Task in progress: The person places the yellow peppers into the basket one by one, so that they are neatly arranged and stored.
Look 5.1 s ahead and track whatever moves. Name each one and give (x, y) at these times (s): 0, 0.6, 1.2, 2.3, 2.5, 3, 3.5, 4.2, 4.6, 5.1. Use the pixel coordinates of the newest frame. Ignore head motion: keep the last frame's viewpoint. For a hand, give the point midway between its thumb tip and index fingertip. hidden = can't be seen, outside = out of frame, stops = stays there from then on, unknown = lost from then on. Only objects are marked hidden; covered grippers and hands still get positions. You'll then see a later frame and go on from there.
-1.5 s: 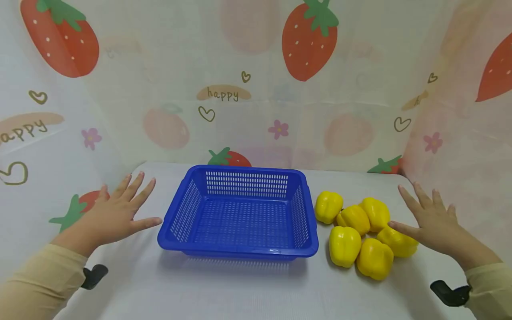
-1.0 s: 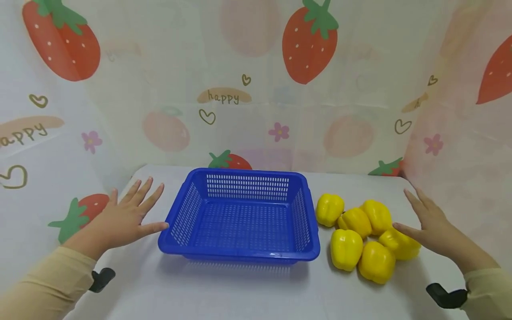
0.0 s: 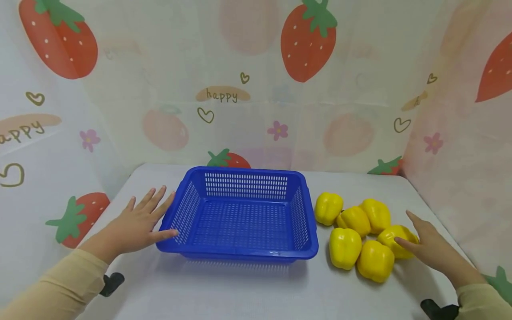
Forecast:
yellow bell pepper: (398, 241) (398, 241) (399, 243) (398, 242) (397, 242) (398, 241) (405, 236) (397, 211) (380, 202) (358, 192)
left hand: (179, 210) (181, 216) (182, 217) (185, 220) unknown
right hand: (387, 219) (382, 225) (382, 229) (389, 236) (389, 235) (389, 235) (396, 231) (387, 207) (372, 200) (351, 190)

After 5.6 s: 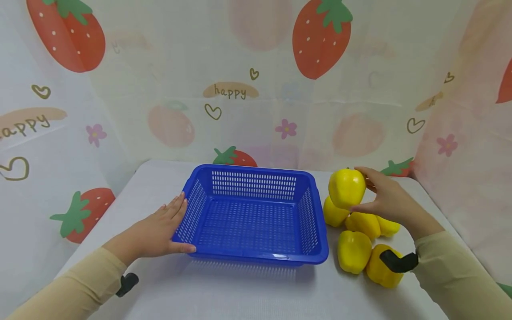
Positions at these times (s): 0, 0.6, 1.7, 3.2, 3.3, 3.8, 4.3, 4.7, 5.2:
yellow bell pepper: (346, 188) (319, 184) (271, 185) (228, 194) (227, 194) (218, 198) (217, 196) (215, 199) (214, 200)
right hand: (341, 185) (314, 182) (268, 183) (228, 191) (226, 191) (218, 195) stops

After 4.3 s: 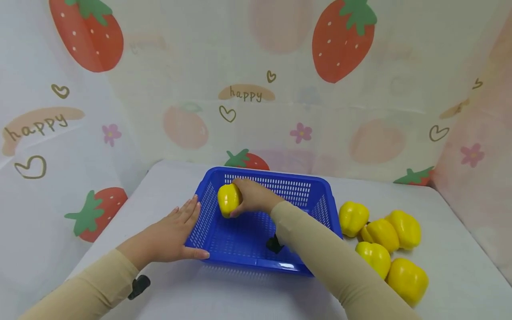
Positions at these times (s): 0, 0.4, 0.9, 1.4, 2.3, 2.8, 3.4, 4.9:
right hand: (229, 197) (227, 201) (227, 198) (227, 200) (232, 189) (241, 179) (264, 173) (351, 197)

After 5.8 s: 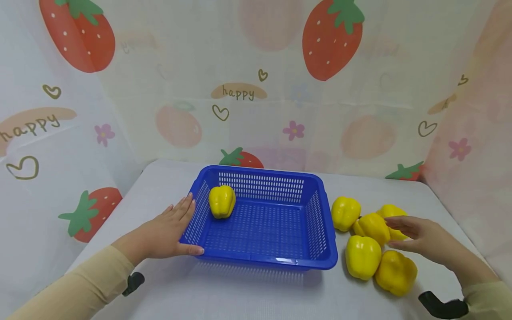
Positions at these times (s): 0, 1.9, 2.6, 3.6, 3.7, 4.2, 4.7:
yellow bell pepper: (396, 273) (396, 273) (398, 265) (398, 262) (398, 262) (403, 258) (406, 245)
right hand: (372, 227) (387, 253) (390, 255) (385, 253) (387, 252) (394, 248) (397, 237)

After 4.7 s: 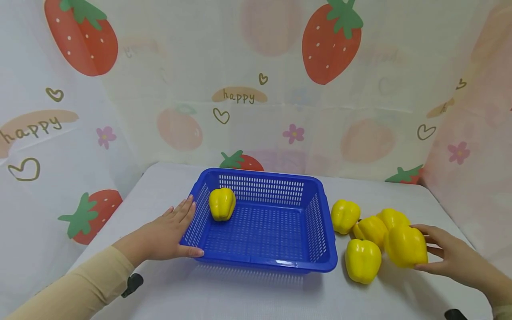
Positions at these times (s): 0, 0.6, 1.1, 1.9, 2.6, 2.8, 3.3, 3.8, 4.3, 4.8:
yellow bell pepper: (406, 246) (395, 228) (380, 212) (353, 191) (322, 184) (312, 183) (290, 180) (271, 183) (258, 187) (252, 191)
right hand: (397, 240) (385, 223) (370, 210) (346, 189) (316, 183) (308, 181) (286, 180) (268, 183) (257, 186) (251, 191)

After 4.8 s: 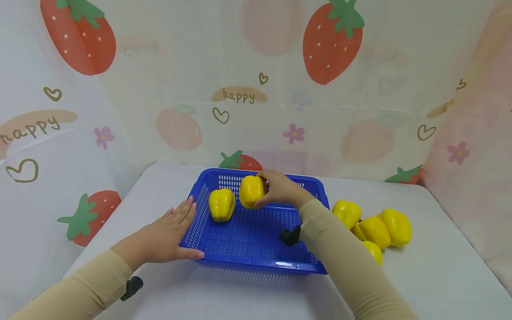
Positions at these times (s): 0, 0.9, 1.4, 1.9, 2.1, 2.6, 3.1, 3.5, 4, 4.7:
yellow bell pepper: (252, 192) (246, 203) (248, 205) stops
right hand: (251, 191) (245, 201) (247, 203) (247, 202) (247, 202) (250, 198) (254, 190) (262, 183) (283, 175) (327, 183)

